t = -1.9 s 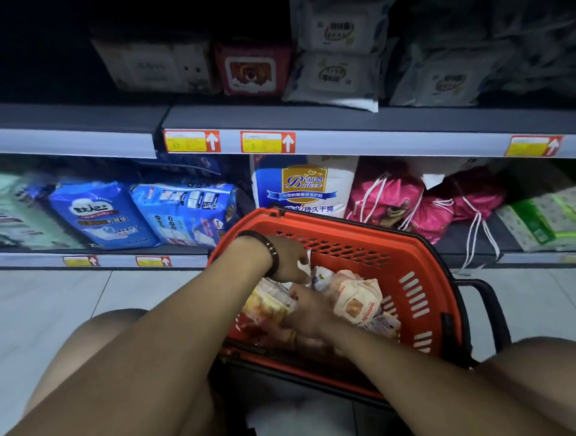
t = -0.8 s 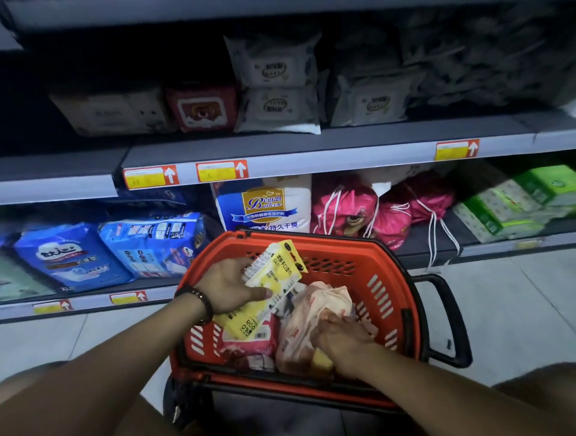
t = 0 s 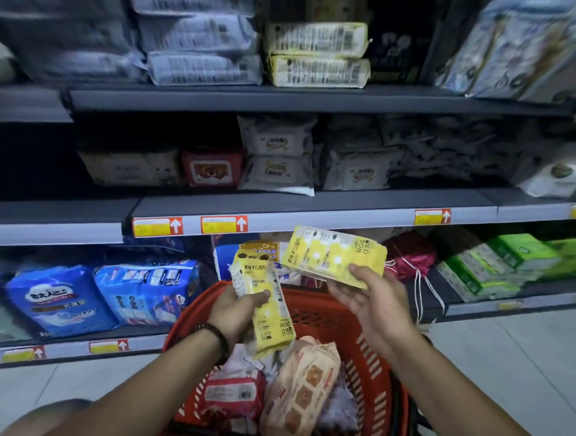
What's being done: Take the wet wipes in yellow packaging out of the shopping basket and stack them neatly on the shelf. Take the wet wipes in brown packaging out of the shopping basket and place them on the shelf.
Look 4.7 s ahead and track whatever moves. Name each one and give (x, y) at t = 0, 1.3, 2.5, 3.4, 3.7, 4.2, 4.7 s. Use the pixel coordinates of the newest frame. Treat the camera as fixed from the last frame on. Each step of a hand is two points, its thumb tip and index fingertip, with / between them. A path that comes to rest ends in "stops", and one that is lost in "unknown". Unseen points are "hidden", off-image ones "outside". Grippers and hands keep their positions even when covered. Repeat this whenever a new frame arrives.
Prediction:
yellow wet wipes pack: (265, 306) (270, 181) (324, 52) hidden hidden hidden hidden
yellow wet wipes pack: (335, 256) (324, 149) outside hidden hidden hidden hidden
brown wet wipes pack: (301, 388) hidden hidden (298, 384) (297, 390) (295, 388) (294, 322)
left hand: (268, 294)/(266, 293) (289, 170)/(244, 112) outside (263, 373)/(249, 364) (286, 355)/(276, 344) (302, 339)/(287, 331) (271, 322)/(259, 327)
right hand: (348, 270)/(351, 267) (343, 178)/(381, 138) outside (306, 365)/(319, 356) (287, 361)/(339, 357) (291, 352)/(343, 349) (304, 297)/(327, 298)

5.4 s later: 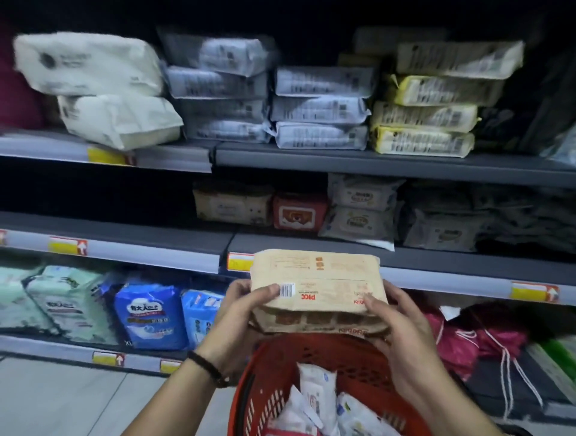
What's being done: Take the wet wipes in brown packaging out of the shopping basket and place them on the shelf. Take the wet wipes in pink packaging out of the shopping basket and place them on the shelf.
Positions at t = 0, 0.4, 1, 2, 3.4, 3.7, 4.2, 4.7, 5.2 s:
brown wet wipes pack: (319, 292) (242, 210) (210, 222) stops
pink wet wipes pack: (288, 432) (288, 432) (288, 432) (288, 432) (363, 342) (359, 313) (356, 287) (311, 237) (288, 234)
left hand: (278, 292)/(269, 286) (205, 212)/(190, 205) (187, 234)/(159, 216) (317, 386)/(304, 378) (353, 354)/(355, 314) (353, 314)/(352, 300) (357, 328)/(341, 266) (311, 261)/(272, 223) (290, 254)/(271, 226)
right hand: (362, 298)/(370, 278) (271, 226)/(290, 214) (246, 233)/(253, 230) outside (396, 314)/(375, 344) (394, 306)/(385, 307) (342, 292)/(374, 270) (320, 263)/(334, 227) (293, 251)/(295, 230)

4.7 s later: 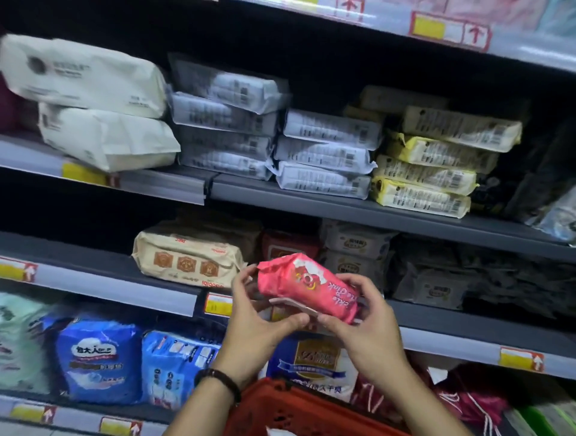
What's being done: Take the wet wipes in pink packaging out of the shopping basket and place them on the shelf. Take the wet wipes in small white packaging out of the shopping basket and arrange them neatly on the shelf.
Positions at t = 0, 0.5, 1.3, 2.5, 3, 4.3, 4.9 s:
pink wet wipes pack: (307, 288) (279, 279) stops
small white wet wipes pack: hidden hidden outside outside outside (394, 350) (407, 339)
small white wet wipes pack: hidden hidden hidden hidden (364, 395) (345, 324) (373, 305)
left hand: (306, 317)/(265, 268) (280, 304)/(262, 268) (311, 432)/(312, 421) outside outside/(337, 430) (371, 356)/(353, 334) (397, 304)/(366, 298)
right hand: (316, 320)/(334, 280) (282, 299)/(287, 275) outside outside outside (386, 371)/(448, 360) (391, 358)/(418, 315)

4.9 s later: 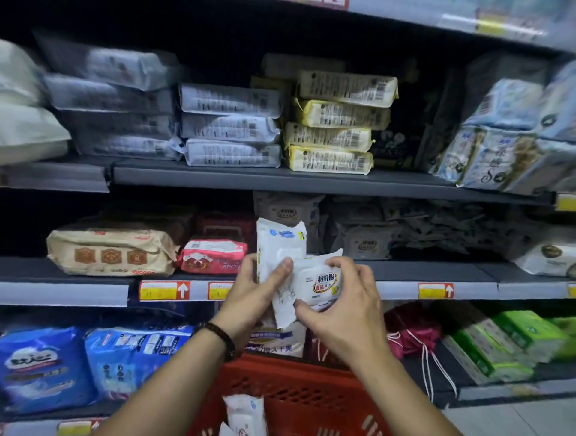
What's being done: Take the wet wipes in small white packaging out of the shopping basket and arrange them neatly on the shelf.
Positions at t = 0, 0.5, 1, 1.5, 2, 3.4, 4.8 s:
small white wet wipes pack: (313, 286) (290, 241) (305, 251) hidden hidden hidden hidden
small white wet wipes pack: (280, 261) (226, 239) (264, 254) (306, 255) (298, 252) (290, 254) (290, 254)
left hand: (294, 255)/(279, 257) (238, 257)/(221, 240) (260, 272)/(254, 247) (301, 250)/(300, 228) (279, 271)/(286, 254) outside outside/(257, 431)
right hand: (297, 304)/(324, 264) (282, 243)/(313, 228) (302, 267)/(310, 239) (322, 263)/(334, 260) (315, 264)/(320, 249) outside outside

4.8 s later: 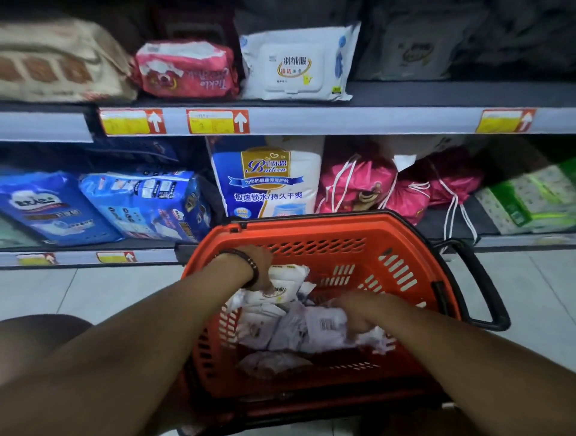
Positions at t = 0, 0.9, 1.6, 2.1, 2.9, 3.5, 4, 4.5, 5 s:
small white wet wipes pack: (360, 331) (324, 176) (360, 148) (366, 138) (412, 68) hidden hidden (375, 72) (375, 72)
small white wet wipes pack: (275, 284) (295, 184) (316, 133) (326, 94) (345, 94) (451, 45) (438, 72) (434, 69) (434, 69)
left hand: (274, 288)/(265, 265) (280, 113)/(337, 148) (342, 134)/(336, 128) (332, 95)/(337, 88) (338, 104)/(347, 73) (447, 36)/(466, 3) (440, 46)/(448, 24) (350, 180)/(345, 179) (278, 250)/(281, 248)
right hand: (348, 342)/(335, 311) (333, 196)/(339, 134) (351, 140)/(381, 122) (358, 173)/(417, 108) (405, 63)/(454, 60) (490, 37)/(502, 24) (489, 50)/(476, 59) (424, 123)/(425, 129) (273, 310)/(278, 291)

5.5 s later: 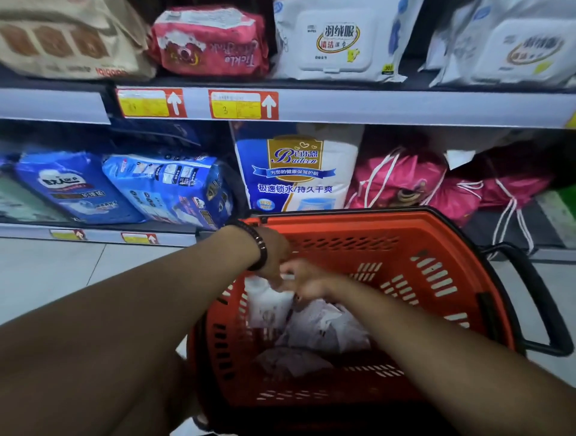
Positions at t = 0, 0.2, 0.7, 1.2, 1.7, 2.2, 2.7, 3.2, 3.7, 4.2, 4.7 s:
small white wet wipes pack: (311, 325) (311, 325) (304, 321) (324, 292) (422, 179) (373, 162) (485, 117) outside outside outside hidden
small white wet wipes pack: (267, 304) (258, 295) (251, 285) (255, 255) (338, 188) (302, 193) (362, 154) (531, 93) (503, 93) outside outside
left hand: (286, 289)/(283, 258) (265, 296)/(255, 263) (264, 279)/(256, 249) (253, 255)/(257, 238) (347, 146)/(355, 158) (347, 154)/(329, 138) (478, 38)/(400, 80) outside outside outside outside
right hand: (273, 286)/(273, 283) (274, 265)/(270, 268) (298, 320)/(317, 289) (327, 291)/(329, 282) (392, 197)/(423, 141) (382, 192)/(409, 149) (425, 144)/(458, 121) outside outside outside outside

